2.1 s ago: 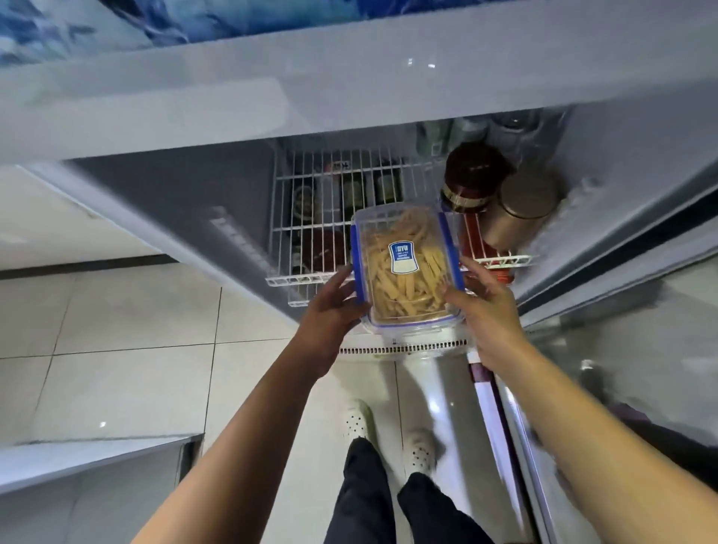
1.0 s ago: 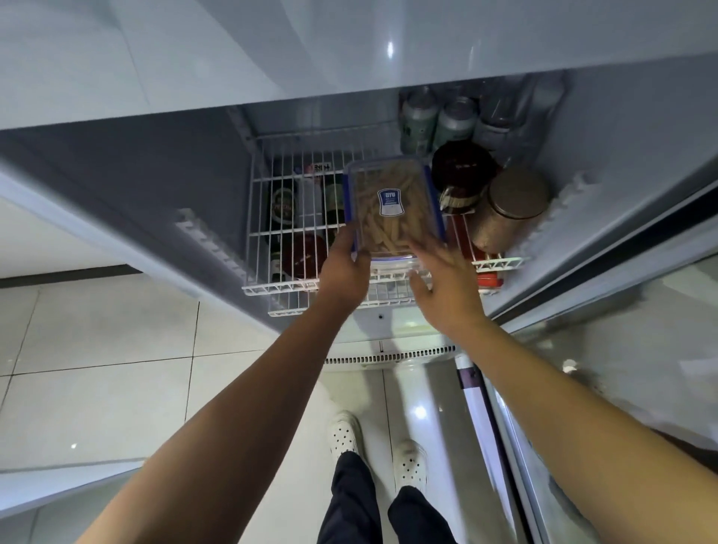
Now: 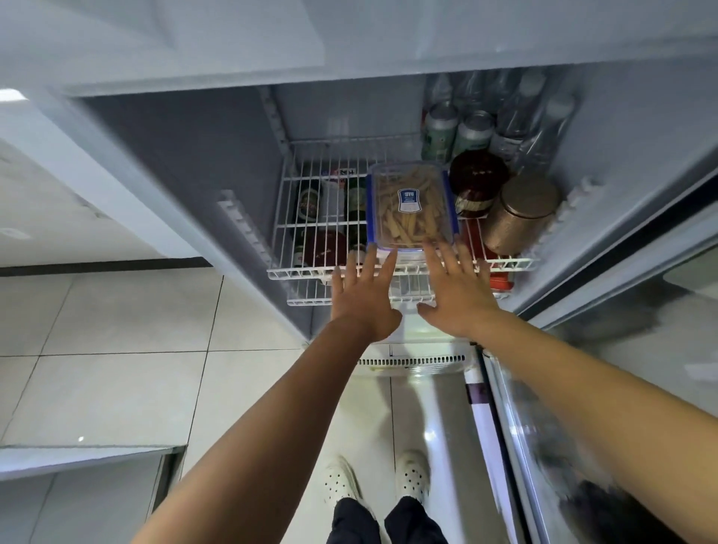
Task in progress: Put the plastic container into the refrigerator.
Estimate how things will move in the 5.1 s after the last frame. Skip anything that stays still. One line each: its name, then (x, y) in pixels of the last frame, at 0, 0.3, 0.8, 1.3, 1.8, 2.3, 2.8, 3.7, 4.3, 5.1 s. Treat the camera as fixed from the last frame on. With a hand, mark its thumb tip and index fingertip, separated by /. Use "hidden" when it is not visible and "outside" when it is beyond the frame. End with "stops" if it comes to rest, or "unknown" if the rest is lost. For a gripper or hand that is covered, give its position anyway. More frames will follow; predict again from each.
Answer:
blue-clip plastic container of round food pieces: hidden hidden outside outside outside outside outside outside outside (201, 517)
left hand: (395, 308)/(390, 248) (352, 406)/(333, 339) outside outside unknown
right hand: (414, 302)/(428, 236) (385, 378)/(400, 318) outside outside unknown

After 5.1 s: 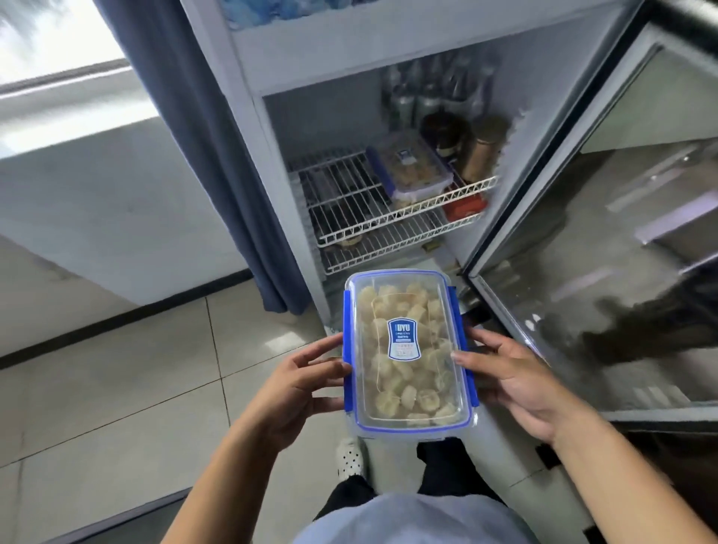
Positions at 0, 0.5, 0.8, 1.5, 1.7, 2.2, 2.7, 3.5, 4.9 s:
blue-clip plastic container of round food pieces: (406, 351) (416, 266) (382, 231) (376, 221) (376, 214) (364, 187) (351, 165) (355, 171) (390, 176)
left hand: (351, 376)/(353, 339) (392, 297)/(369, 277) (361, 261)/(342, 240) (383, 286)/(386, 247) (379, 275)/(385, 241) (365, 233)/(370, 191) (353, 210)/(367, 171) (363, 240)/(372, 195) (479, 235)/(468, 183)
right hand: (453, 358)/(446, 331) (442, 273)/(434, 248) (406, 238)/(400, 219) (393, 227)/(393, 219) (391, 221)/(392, 216) (418, 211)/(406, 170) (419, 215)/(411, 174) (420, 218)/(410, 176) (513, 223)/(511, 180)

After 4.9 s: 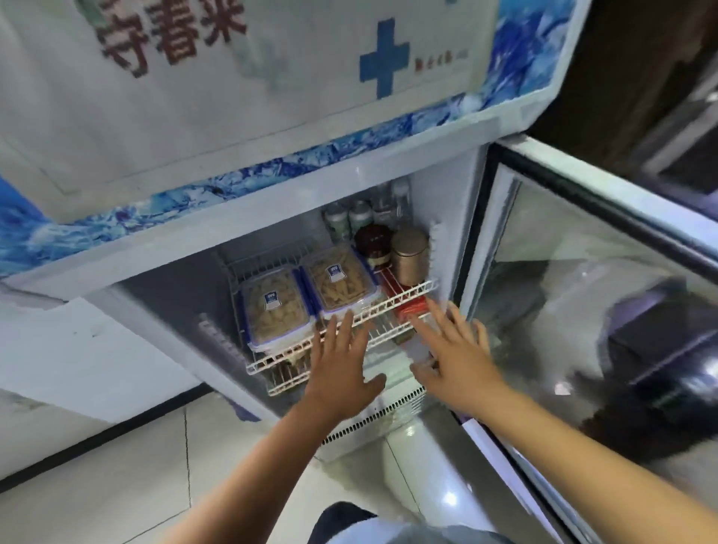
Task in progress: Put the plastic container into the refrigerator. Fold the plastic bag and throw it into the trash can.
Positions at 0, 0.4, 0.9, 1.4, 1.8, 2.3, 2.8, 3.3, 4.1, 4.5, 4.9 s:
glass refrigerator door: (595, 325) (595, 325) (623, 391) (621, 506) (511, 538) (332, 452) (286, 358) (291, 330) hidden hidden hidden
left hand: (386, 369)/(369, 313) (496, 367)/(505, 293) outside outside (534, 491)/(562, 426) outside/(219, 405) (182, 391)/(119, 319) (184, 417)/(143, 355) outside unknown
right hand: (410, 360)/(409, 310) (566, 404)/(565, 363) outside outside outside (297, 504)/(288, 390) (227, 342)/(218, 268) (214, 411)/(195, 351) outside unknown

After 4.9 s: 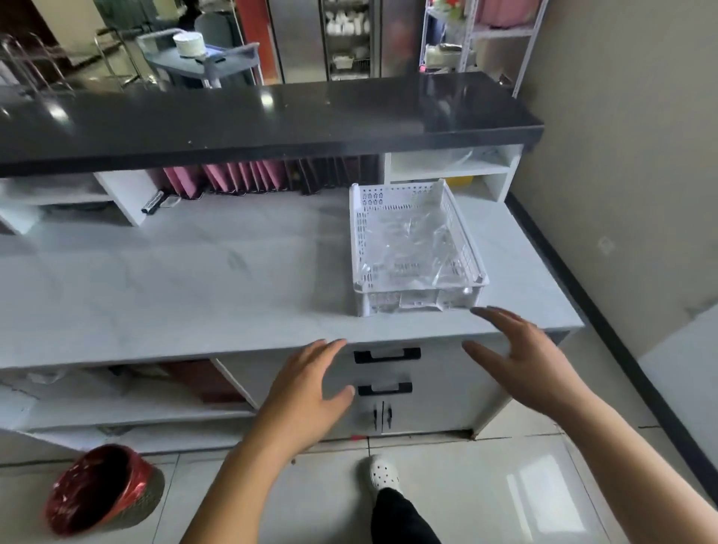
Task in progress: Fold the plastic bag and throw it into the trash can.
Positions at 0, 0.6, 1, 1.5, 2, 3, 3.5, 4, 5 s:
clear plastic bag: (413, 249) (413, 249) (407, 243) (316, 134) (257, 249) (270, 273) (269, 254) stops
clear plastic bag: hidden hidden hidden (399, 256) (399, 256) (399, 256) (399, 256) (412, 265) (277, 206)
left hand: (351, 384)/(345, 334) (383, 220)/(385, 202) (376, 196)/(389, 195) (275, 173)/(291, 186) (235, 264)/(229, 241) (273, 265)/(274, 252) (348, 222)/(359, 213) (380, 247)/(396, 234) (223, 200)/(207, 188)
right hand: (464, 343)/(469, 307) (418, 257)/(423, 248) (422, 238)/(432, 231) (315, 138)/(315, 133) (284, 269)/(294, 260) (274, 277)/(290, 257) (367, 248)/(393, 242) (393, 275)/(413, 270) (303, 183)/(303, 189)

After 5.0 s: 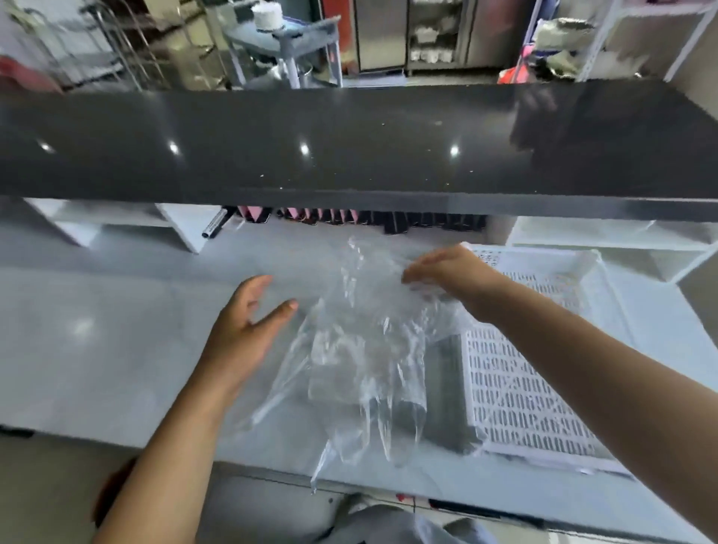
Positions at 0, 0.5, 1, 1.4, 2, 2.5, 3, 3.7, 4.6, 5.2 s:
clear plastic bag: (365, 381) (324, 372) (327, 375) (320, 378) (312, 389) (306, 389) (316, 389) (299, 420) (320, 411) (342, 402)
clear plastic bag: (370, 314) (312, 363) (321, 360) (313, 368) (308, 378) (307, 378) (318, 378) (298, 420) (320, 411) (342, 402)
left hand: (295, 302)/(276, 274) (339, 361)/(321, 335) (338, 388)/(314, 362) (290, 374)/(293, 358) (305, 341)/(305, 339) (312, 352)/(308, 330) (309, 363)/(317, 342) (318, 427)/(337, 407) (283, 431)/(273, 396) (322, 412)/(332, 367)
right hand: (407, 274)/(405, 278) (343, 338)/(342, 309) (354, 337)/(347, 313) (361, 350)/(365, 322) (355, 385)/(374, 341) (324, 415)/(325, 369) (311, 433)/(310, 389) (345, 407)/(350, 370) (367, 405)/(374, 368) (356, 460)/(360, 410)

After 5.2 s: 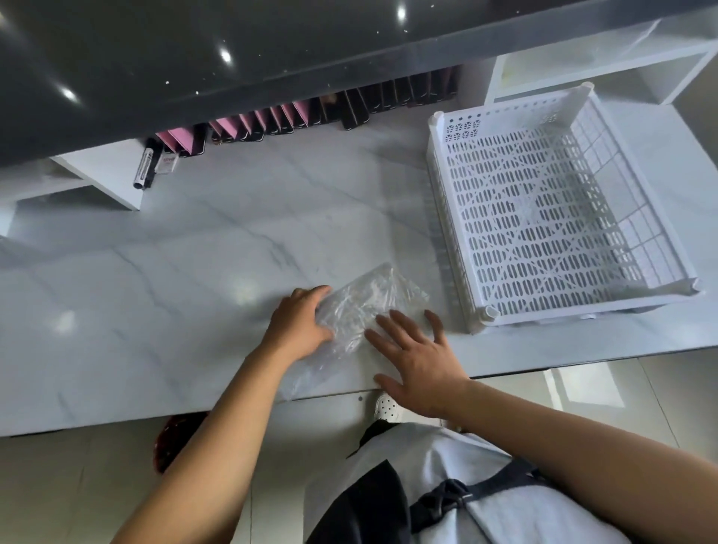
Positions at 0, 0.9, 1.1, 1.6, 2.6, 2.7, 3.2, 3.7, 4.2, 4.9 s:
clear plastic bag: (348, 320) (329, 356) (317, 363) (350, 350) (387, 372) (387, 371) (297, 437) (161, 506) outside (144, 474)
clear plastic bag: (348, 320) (329, 356) (317, 363) (350, 350) (387, 372) (387, 371) (297, 437) (161, 506) outside (144, 474)
left hand: (331, 334)/(328, 289) (380, 351)/(376, 317) (388, 356)/(374, 316) (345, 360)/(327, 327) (369, 390)/(359, 380) (368, 391)/(365, 386) (281, 430)/(267, 424) (145, 541)/(150, 527) outside (178, 529)/(164, 529)
right hand: (376, 368)/(368, 323) (396, 356)/(388, 340) (366, 339)/(362, 294) (394, 350)/(390, 307) (416, 363)/(403, 347) (417, 364)/(403, 348) (315, 454)/(295, 437) (183, 484)/(174, 502) outside (144, 470)/(153, 466)

